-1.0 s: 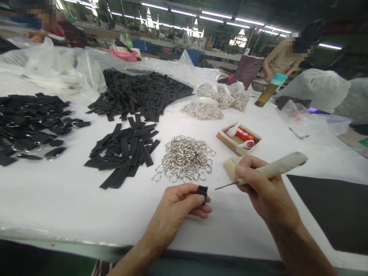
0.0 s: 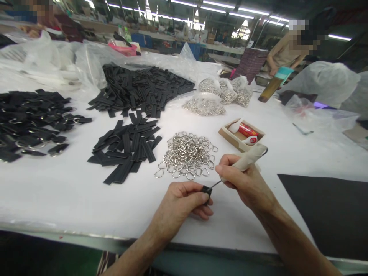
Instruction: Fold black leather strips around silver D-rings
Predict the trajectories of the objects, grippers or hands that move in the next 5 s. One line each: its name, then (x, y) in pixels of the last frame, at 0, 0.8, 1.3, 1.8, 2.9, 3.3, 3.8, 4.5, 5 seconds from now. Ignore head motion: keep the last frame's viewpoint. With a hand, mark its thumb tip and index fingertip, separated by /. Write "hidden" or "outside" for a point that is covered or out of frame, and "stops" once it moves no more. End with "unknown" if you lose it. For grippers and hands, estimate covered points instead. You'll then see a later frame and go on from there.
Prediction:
awl with white wrapped handle: (243, 163) (256, 173) (237, 199) (205, 213) (195, 225) (177, 201) (161, 196) (167, 205) (168, 213)
folded black leather strip with D-ring: (206, 194) (183, 194) (156, 204) (58, 196) hidden hidden hidden hidden hidden
black leather strip: hidden hidden hidden hidden hidden (111, 171) (119, 194) (145, 211) (147, 210)
left hand: (211, 195)/(214, 203) (188, 192)/(189, 198) (160, 197)/(163, 203) (63, 191)/(73, 192) (108, 175)/(121, 168) (107, 170)/(110, 174) (124, 192)/(122, 190) (148, 211)/(159, 210) (141, 214)/(148, 229)
right hand: (215, 167)/(226, 179) (223, 164)/(231, 178) (203, 189)/(208, 186) (182, 209)/(188, 203) (170, 207)/(172, 201) (170, 186)/(167, 189) (158, 184)/(158, 193) (159, 194)/(158, 200) (166, 197)/(162, 205)

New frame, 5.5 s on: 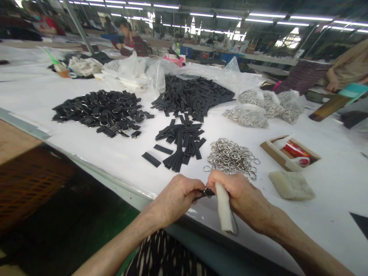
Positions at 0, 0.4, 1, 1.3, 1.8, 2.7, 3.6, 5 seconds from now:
awl with white wrapped handle: (223, 204) (236, 211) (225, 221) (230, 223) (229, 205) (226, 207) (227, 207) (264, 212)
black leather strip: (205, 193) (201, 186) (205, 187) (204, 189) (205, 188) (205, 191) stops
silver D-ring: (208, 192) (202, 180) (204, 186) (206, 192) (207, 194) hidden hidden hidden
left hand: (199, 194)/(209, 204) (206, 187)/(202, 171) (206, 191)/(207, 184) (209, 188)/(202, 190) (214, 196)/(216, 194) (210, 193)/(216, 196) (210, 194)/(215, 205) (209, 191)/(211, 197)
right hand: (219, 191)/(218, 196) (223, 190)/(224, 197) (219, 205)/(212, 213) (217, 204)/(218, 216) (214, 192)/(220, 195) (214, 192)/(216, 191) (212, 193)/(218, 194) (237, 196)/(242, 198)

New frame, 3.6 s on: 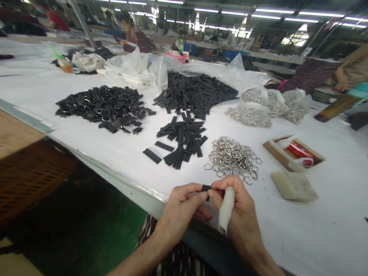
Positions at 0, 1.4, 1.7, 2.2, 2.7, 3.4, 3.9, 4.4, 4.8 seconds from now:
awl with white wrapped handle: (227, 205) (265, 211) (293, 216) (339, 223) outside outside (365, 203) (364, 208) (298, 188)
black leather strip: (206, 190) (204, 191) (205, 191) (211, 189) (216, 185) (232, 186) (234, 187) stops
left hand: (210, 192)/(215, 203) (209, 189)/(211, 194) (209, 188)/(211, 195) (216, 186)/(216, 192) (221, 183)/(220, 188) (240, 187)/(235, 187) (240, 185)/(237, 189) (238, 186)/(238, 191) (238, 189)/(240, 193)
right hand: (212, 191)/(218, 192) (237, 195)/(243, 197) unknown

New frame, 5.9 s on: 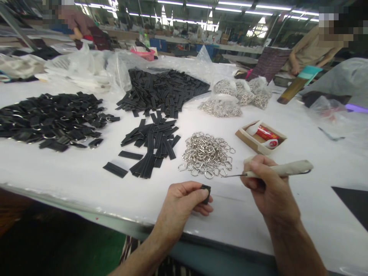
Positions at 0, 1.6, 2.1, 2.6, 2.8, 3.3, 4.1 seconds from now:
awl with white wrapped handle: (275, 171) (274, 180) (260, 186) (247, 192) (242, 194) (225, 158) (215, 187)
black leather strip: (205, 194) (182, 190) hidden hidden hidden hidden hidden
black leather strip: (116, 169) (116, 169) (116, 169) (115, 174) (122, 171) (164, 164) (194, 169)
bunch of silver D-rings: (206, 156) (206, 156) (206, 156) (206, 156) (206, 156) (201, 155) (203, 176)
left hand: (209, 191)/(213, 199) (185, 188)/(188, 190) (77, 152)/(74, 148) (108, 181)/(125, 171) (109, 178)/(126, 171) (165, 161)/(171, 159) (199, 165)/(204, 159)
right hand: (250, 162)/(259, 178) (245, 172)/(247, 169) unknown

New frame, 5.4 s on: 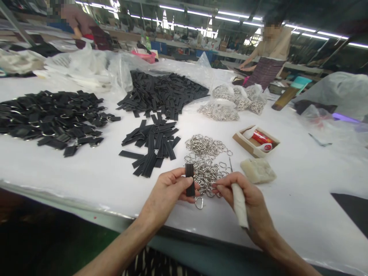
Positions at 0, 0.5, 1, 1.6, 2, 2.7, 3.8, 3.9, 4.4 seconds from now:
awl with white wrapped handle: (238, 199) (234, 193) (238, 195) (242, 193) (236, 197) (232, 192) (219, 217) (218, 212) (217, 199)
black leather strip: (190, 180) (201, 198) (202, 199) (205, 184) (205, 184) (201, 187) (194, 183) stops
silver D-ring: (213, 185) (207, 176) (212, 177) (212, 183) (212, 184) (208, 187) (196, 194) (196, 193) hidden
left hand: (196, 178)/(200, 180) (208, 195)/(209, 202) (209, 197)/(210, 203) (197, 196)/(206, 191) (196, 193)/(205, 183) (196, 190)/(205, 189) (200, 185)/(193, 186) (198, 185)/(196, 189) (199, 189)/(205, 192)
right hand: (220, 187)/(221, 190) (216, 178)/(219, 178) (219, 178)/(223, 178) (217, 177)/(223, 181) (219, 182)/(222, 188) (215, 179)/(222, 187) (206, 199)/(204, 200) (205, 193)/(206, 194) (202, 187)/(207, 189)

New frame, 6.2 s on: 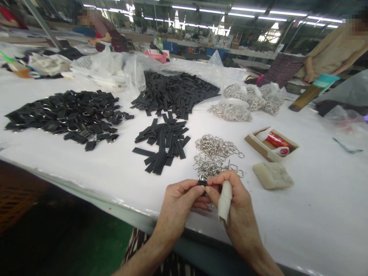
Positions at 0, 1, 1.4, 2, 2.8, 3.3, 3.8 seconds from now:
awl with white wrapped handle: (225, 198) (289, 203) (357, 214) (339, 191) (340, 186) (324, 182) (315, 194)
black leather strip: (202, 186) (206, 188) (221, 188) (228, 189) stops
left hand: (208, 186)/(209, 191) (211, 185)/(214, 193) (228, 188)/(226, 194) (237, 191)/(232, 192) (240, 192)/(233, 194) (238, 192)/(232, 194) (233, 190)/(233, 195)
right hand: (210, 186)/(215, 187) (259, 187)/(254, 180) (304, 183)/(308, 191) (304, 174)/(304, 174) (308, 172)/(302, 179) (296, 171)/(293, 179) (294, 185)/(285, 189)

